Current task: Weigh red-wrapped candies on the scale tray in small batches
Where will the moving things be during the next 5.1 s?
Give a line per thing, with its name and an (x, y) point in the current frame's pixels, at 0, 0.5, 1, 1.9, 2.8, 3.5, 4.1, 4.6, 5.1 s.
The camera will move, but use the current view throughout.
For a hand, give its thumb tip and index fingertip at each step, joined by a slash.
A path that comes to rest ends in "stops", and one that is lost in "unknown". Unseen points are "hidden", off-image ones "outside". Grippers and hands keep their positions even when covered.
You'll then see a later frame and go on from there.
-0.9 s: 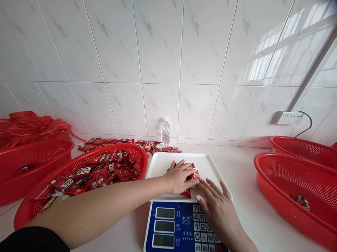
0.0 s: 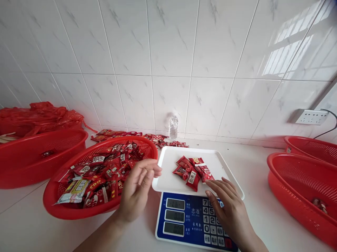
dark red and black wrapped candy: (181, 173) (177, 173) (170, 192) (169, 193) (173, 193) (184, 171) (179, 167) (177, 165) (191, 148)
left hand: (149, 172)/(154, 165) (159, 196)/(165, 191) (170, 199)/(172, 185) (164, 187)/(162, 202) (172, 195)/(167, 212) (164, 192)/(165, 207) (167, 205)/(167, 216) stops
right hand: (207, 194)/(204, 184) (182, 181)/(187, 184) (183, 186)/(186, 196) (182, 200)/(182, 208) (180, 200)/(183, 215) (192, 174)/(198, 187) (179, 173)/(180, 158) (177, 171)/(176, 162) (191, 151)/(191, 151)

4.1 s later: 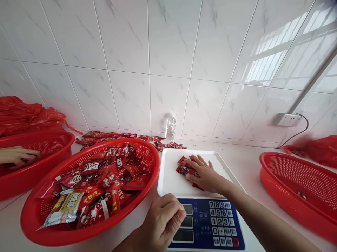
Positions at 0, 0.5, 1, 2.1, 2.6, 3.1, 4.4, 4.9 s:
dark red and black wrapped candy: (185, 169) (183, 167) (197, 150) (192, 167) (189, 168) (190, 167) hidden hidden
red candy with white label: (198, 184) (198, 184) (198, 184) (198, 180) (195, 174) hidden (251, 184) hidden
right hand: (185, 175)/(184, 160) (182, 174)/(179, 164) (196, 152)/(195, 152) (189, 176)/(184, 162) (188, 182)/(182, 164) (189, 170)/(192, 169) (269, 155)/(270, 154) (240, 187)/(241, 186)

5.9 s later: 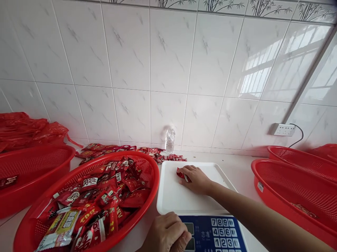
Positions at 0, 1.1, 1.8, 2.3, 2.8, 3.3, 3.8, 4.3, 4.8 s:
small red candy with white lettering: hidden hidden hidden hidden hidden hidden hidden (167, 202) (176, 205)
left hand: (188, 235)/(186, 243) (195, 243)/(195, 251) unknown

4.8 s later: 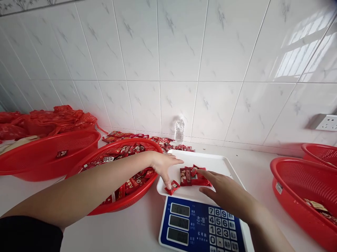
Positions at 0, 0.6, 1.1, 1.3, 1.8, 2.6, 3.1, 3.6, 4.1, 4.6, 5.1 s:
large flat red packet: (200, 176) (200, 176) (200, 176) (200, 176) (200, 176) (206, 178) (204, 177) (206, 175) (209, 177) (207, 175) (206, 172)
small red candy with white lettering: (173, 187) (187, 184) stops
left hand: (170, 191)/(184, 162) (173, 159)/(175, 157) unknown
right hand: (202, 186)/(195, 170) (204, 185)/(196, 170) (202, 188)/(194, 171) (203, 189)/(195, 171) (204, 185)/(197, 167) (206, 183)/(197, 171) (206, 183)/(197, 170) (205, 181)/(197, 168) (207, 180)/(199, 169) (205, 183)/(199, 169) (174, 192)/(173, 172)

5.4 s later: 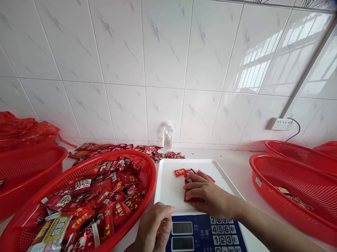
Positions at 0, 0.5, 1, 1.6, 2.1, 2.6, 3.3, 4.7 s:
large flat red packet: (205, 177) (206, 177) (202, 183) hidden hidden hidden hidden (207, 184)
small red candy with white lettering: (190, 197) (190, 197) (190, 197) (190, 197) (190, 197) (190, 197) (186, 184) hidden
red candy with gold lettering: (180, 172) (180, 172) (180, 172) (180, 172) (180, 172) (180, 172) (180, 172) (190, 170)
red candy with gold emblem: (186, 186) (199, 184) (197, 171) (180, 176) (171, 181) hidden hidden hidden
left hand: (168, 224)/(175, 213) (167, 221)/(175, 213) (169, 223)/(177, 216) (169, 223)/(178, 218) (172, 224)/(180, 219) stops
right hand: (195, 206)/(188, 207) (199, 193)/(195, 174) (197, 176)/(198, 172) (181, 178)/(179, 164) (175, 190)/(174, 178) (192, 165)/(193, 166) (188, 187)/(186, 174) (193, 159)/(192, 165)

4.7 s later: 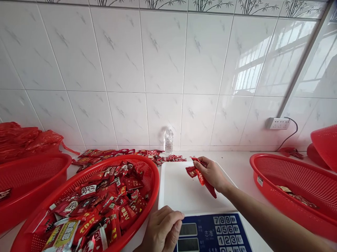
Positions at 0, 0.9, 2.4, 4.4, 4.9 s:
large flat red packet: (209, 185) (216, 197) (216, 208) (225, 180) (226, 181)
red candy with gold lettering: (192, 172) (197, 195) (190, 200) (214, 169) (213, 170)
right hand: (195, 160)/(194, 166) (191, 179)/(196, 183) (188, 186)/(189, 183) (217, 154)/(220, 155) (216, 155)/(218, 156)

